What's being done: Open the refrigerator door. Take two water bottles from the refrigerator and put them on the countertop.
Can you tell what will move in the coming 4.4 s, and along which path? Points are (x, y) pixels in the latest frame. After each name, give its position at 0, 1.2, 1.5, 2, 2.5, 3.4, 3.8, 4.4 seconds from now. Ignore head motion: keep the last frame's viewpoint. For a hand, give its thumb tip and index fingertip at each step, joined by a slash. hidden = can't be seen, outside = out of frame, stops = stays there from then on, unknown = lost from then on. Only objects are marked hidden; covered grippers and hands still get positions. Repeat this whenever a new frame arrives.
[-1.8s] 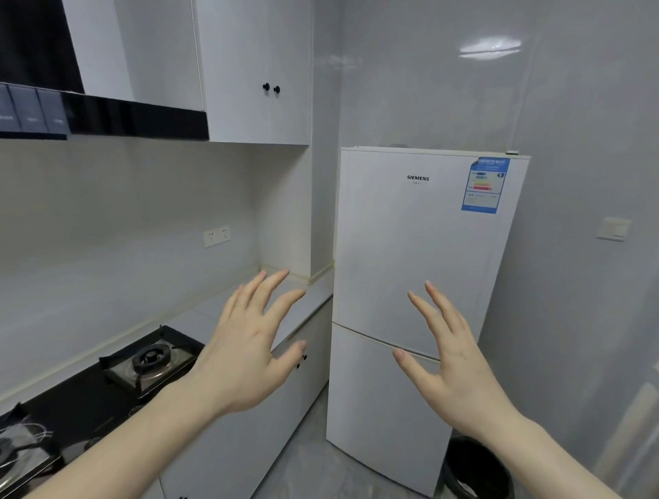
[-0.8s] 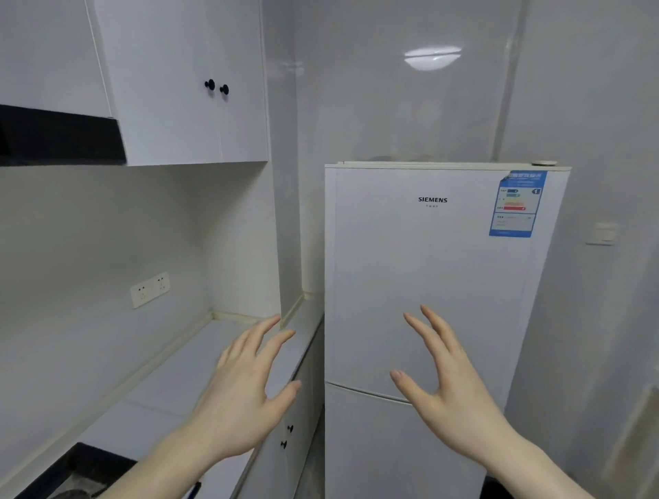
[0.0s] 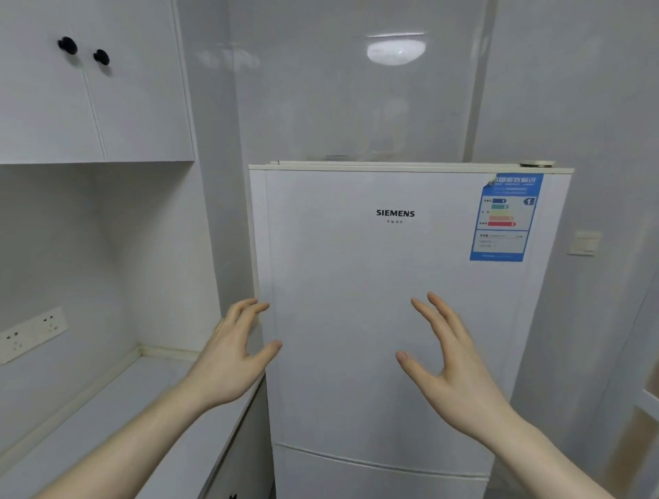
white upper refrigerator door: (396, 329) (406, 317) (396, 324) (390, 339) (392, 351) (428, 407) (456, 468) outside
green-capped water bottle with green label: hidden hidden hidden hidden hidden hidden (343, 476) outside
left hand: (278, 340)/(267, 303) (266, 265)/(266, 283) (259, 277)/(256, 296) (257, 300)/(243, 318) (255, 334)/(238, 347) (241, 440)/(266, 449) (293, 450)/(297, 438) (416, 484)/(373, 423)
right hand: (400, 357)/(412, 301) (383, 312)/(411, 260) (385, 312)/(412, 262) (360, 366)/(384, 309) (301, 442)/(329, 364) outside/(365, 456) outside outside

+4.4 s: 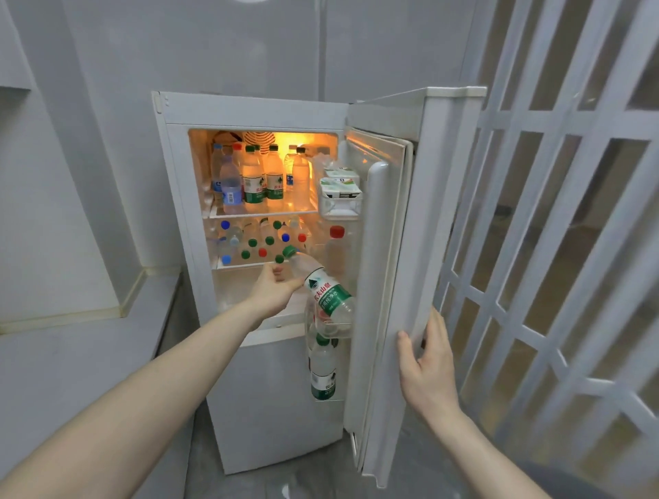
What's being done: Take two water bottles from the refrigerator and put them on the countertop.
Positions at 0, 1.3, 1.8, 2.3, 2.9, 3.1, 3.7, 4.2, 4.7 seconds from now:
white upper refrigerator door: (389, 278) (449, 261) (449, 261) (449, 261) (449, 261) hidden hidden hidden hidden
green-capped water bottle with green label: (321, 288) (410, 277) (428, 269) (412, 262) (183, 484) outside hidden hidden hidden
red-capped clear bottle without label: (337, 253) (337, 253) (395, 258) (348, 252) outside outside hidden hidden hidden
left hand: (308, 273)/(281, 264) (406, 244)/(399, 231) (404, 268)/(389, 241) (367, 260)/(351, 238) outside unknown
right hand: (405, 331)/(415, 299) (398, 308)/(420, 269) (408, 286)/(428, 266) (396, 289)/(402, 252) outside/(151, 460) outside unknown

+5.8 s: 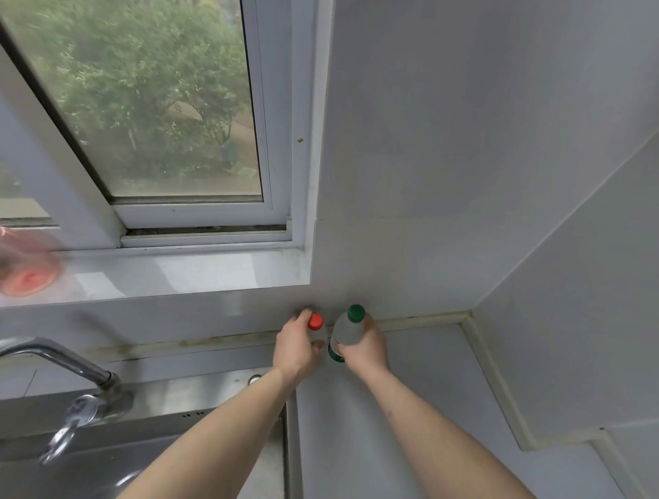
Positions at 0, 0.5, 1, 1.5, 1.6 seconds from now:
left hand: (320, 344)/(316, 321) (294, 355)/(296, 314) (275, 421)/(305, 380) outside outside
right hand: (335, 341)/(345, 325) (334, 329)/(343, 324) (358, 405)/(380, 358) outside outside

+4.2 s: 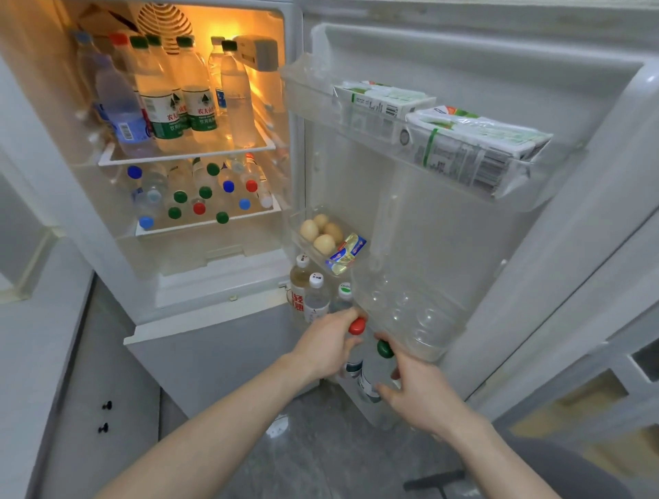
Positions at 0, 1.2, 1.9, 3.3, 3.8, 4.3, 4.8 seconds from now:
red-capped bottle with red and blue label: (353, 350) outside outside hidden hidden hidden hidden
green-capped water bottle with green label: (377, 372) (353, 448) outside hidden hidden hidden hidden
left hand: (362, 337)/(367, 315) (192, 497)/(181, 459) outside unknown
right hand: (375, 384)/(376, 329) (331, 428)/(330, 394) outside unknown

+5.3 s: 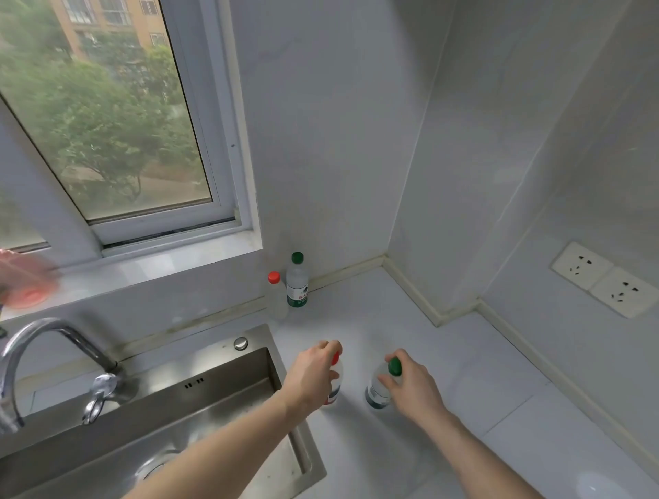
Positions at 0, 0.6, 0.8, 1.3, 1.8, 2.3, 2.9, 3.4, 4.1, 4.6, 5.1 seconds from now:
red-capped bottle with red and blue label: (333, 378) (333, 325) (333, 312) (328, 283) (322, 274) (320, 274) (313, 273) (313, 273) (313, 273) hidden hidden
green-capped water bottle with green label: (383, 385) (377, 323) (370, 307) (351, 281) (337, 265) (335, 265) (332, 266) (332, 266) (332, 266) hidden hidden
left hand: (329, 375)/(339, 356) (328, 314)/(335, 302) (328, 301)/(334, 289) (321, 272)/(327, 262) (312, 255)/(318, 249) (313, 253)/(320, 241) (311, 282)/(309, 262) (316, 361)/(314, 335) (389, 455)/(405, 424) outside unknown
right hand: (381, 378)/(388, 366) (376, 322)/(387, 306) (369, 305)/(378, 289) (352, 276)/(356, 263) (337, 261)/(342, 249) (334, 263)/(340, 250) (342, 292)/(350, 263) (355, 353)/(351, 324) outside/(465, 477) outside unknown

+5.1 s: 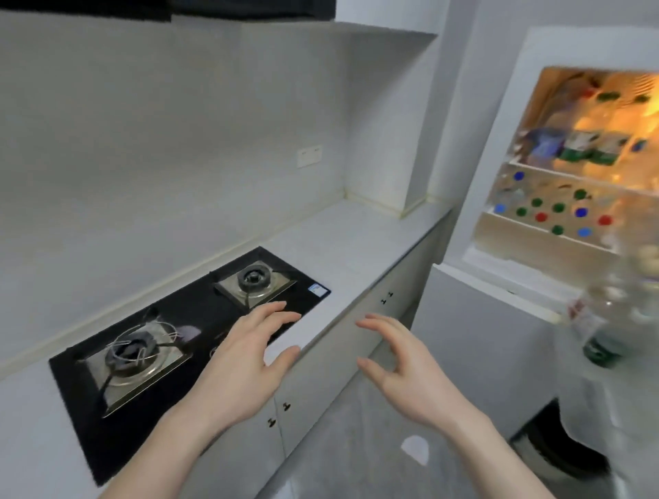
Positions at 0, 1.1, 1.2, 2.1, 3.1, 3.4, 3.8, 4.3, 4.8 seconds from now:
white-capped bottle with pale label: hidden (617, 292) (617, 292) (645, 324) outside outside outside (516, 267) (390, 264)
white-capped bottle with dark green label: (612, 340) (612, 340) (612, 340) outside outside outside outside (580, 313) (432, 284)
left hand: (305, 342)/(307, 310) (548, 284)/(565, 272) (560, 281)/(578, 271) (658, 313)/outside outside outside (650, 304)/outside (523, 265)/(528, 258) (391, 258)/(393, 253)
right hand: (368, 357)/(363, 321) (626, 323)/(654, 303) (628, 319)/outside (657, 336)/outside outside outside outside (597, 292)/(603, 283) (437, 262)/(438, 256)

